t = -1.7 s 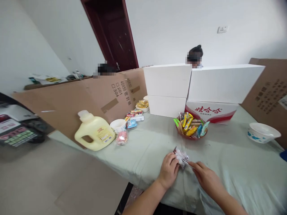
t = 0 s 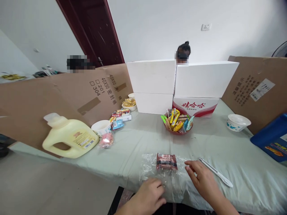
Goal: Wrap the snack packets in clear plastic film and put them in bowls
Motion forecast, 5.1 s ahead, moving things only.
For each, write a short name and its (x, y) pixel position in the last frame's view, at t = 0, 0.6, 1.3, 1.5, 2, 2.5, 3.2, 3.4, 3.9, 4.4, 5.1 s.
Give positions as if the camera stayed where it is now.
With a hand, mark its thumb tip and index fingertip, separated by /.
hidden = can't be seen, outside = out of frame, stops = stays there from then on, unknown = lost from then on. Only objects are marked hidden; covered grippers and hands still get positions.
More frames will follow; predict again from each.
dark red snack packets: (166, 161) (168, 162) (172, 161) (168, 144) (180, 113) (181, 116) stops
clear plastic film sheet: (165, 172) (166, 178) (167, 173) (164, 173) (168, 165) (164, 169) (170, 167) (175, 166) (177, 172) (176, 169) (175, 166)
left hand: (164, 194)/(163, 196) (161, 160)/(165, 160) (169, 170)/(172, 153) (175, 152)/(172, 142) (187, 116)/(180, 111) (181, 159)/(183, 158) (154, 147)/(154, 141) (152, 186)/(155, 169) (150, 175)/(151, 179) (154, 154)/(154, 156) (155, 153)/(154, 151)
right hand: (186, 167)/(184, 166) (182, 170)/(177, 164) (180, 162)/(177, 155) (180, 162)/(176, 155) (180, 163)/(176, 156) (179, 163)/(179, 153) (182, 158)/(182, 147) (191, 201)/(185, 174) (204, 194)/(197, 187) (201, 165)/(199, 161) (196, 157)/(194, 154)

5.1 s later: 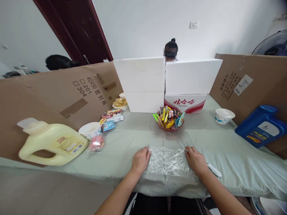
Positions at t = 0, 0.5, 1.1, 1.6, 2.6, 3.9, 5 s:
clear plastic film sheet: (168, 162) (168, 163) (162, 162) (170, 165) (171, 160) (171, 165) (168, 166)
left hand: (148, 151)/(148, 150) (167, 164)/(168, 152) (143, 154)/(141, 146) (144, 175)/(147, 178) (151, 150)/(151, 147) (170, 179)/(179, 171) (164, 164)/(164, 163)
right hand: (187, 151)/(186, 149) (170, 167)/(166, 159) (176, 166)/(181, 151) (198, 184)/(192, 183) (189, 158)/(190, 154) (189, 181)/(183, 182) (166, 149)/(166, 148)

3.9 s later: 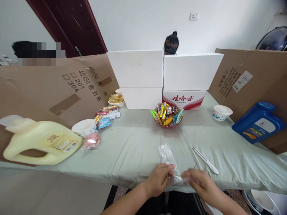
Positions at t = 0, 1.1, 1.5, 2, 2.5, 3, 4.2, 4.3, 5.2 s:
clear plastic film sheet: (169, 162) (165, 163) (161, 161) (168, 167) (164, 161) (168, 158) (220, 105) hidden hidden
left hand: (168, 176)/(177, 168) (162, 161)/(162, 160) (156, 160)/(161, 157) (166, 171)/(169, 159) (160, 166)/(164, 150) (163, 164)/(164, 159) (157, 159)/(160, 160) (157, 159)/(160, 160) (158, 161)/(161, 162)
right hand: (187, 177)/(181, 178) (164, 146)/(164, 145) (161, 180)/(160, 159) (174, 182)/(168, 182) (168, 153)/(168, 156) (173, 152)/(172, 145) (224, 101)/(224, 103) unknown

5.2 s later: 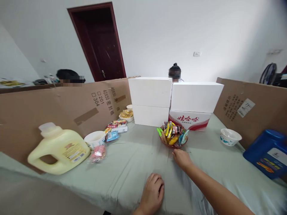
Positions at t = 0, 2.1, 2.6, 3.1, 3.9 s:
red basket of assorted snacks: (173, 136) hidden hidden hidden (208, 123)
white paper bowl with blue pattern: (95, 139) (95, 139) (95, 139) (95, 139) (116, 128)
left hand: (161, 186)/(165, 188) (162, 188)/(164, 187) (163, 188)/(163, 187) (168, 188)/(165, 187) (119, 136)/(122, 135)

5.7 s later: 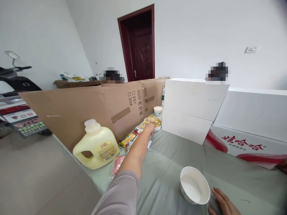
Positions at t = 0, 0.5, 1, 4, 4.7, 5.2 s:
white paper bowl with blue pattern: (195, 186) (195, 186) (192, 183) (263, 179) stops
white square dish: hidden (154, 123) (168, 140) (209, 160) stops
bunch of film-wrapped yellow snacks: hidden (153, 118) (169, 134) (154, 148) stops
blue snack packets: hidden hidden hidden (150, 139) (150, 145) outside
clear plastic film wrapper: hidden hidden hidden (150, 138) (150, 144) outside

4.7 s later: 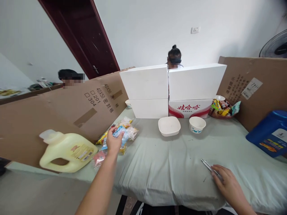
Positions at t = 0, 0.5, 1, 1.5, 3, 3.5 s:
white utility knife: (212, 170) (205, 164) (206, 165) (220, 170) stops
blue snack packets: (118, 132) (177, 161) (178, 160) (172, 164) (176, 163) (175, 161)
clear plastic film wrapper: (119, 131) (177, 159) (177, 158) (166, 164) (177, 178) (174, 179)
left hand: (124, 131)/(118, 127) (173, 164)/(172, 156) (176, 166)/(170, 151) (162, 162)/(160, 163) (168, 170)/(178, 162) (164, 162)/(172, 158)
right hand: (212, 173)/(211, 168) (206, 167)/(201, 161) (210, 168)/(203, 164) (175, 171)/(172, 158) (185, 166)/(177, 158) (185, 167)/(178, 156)

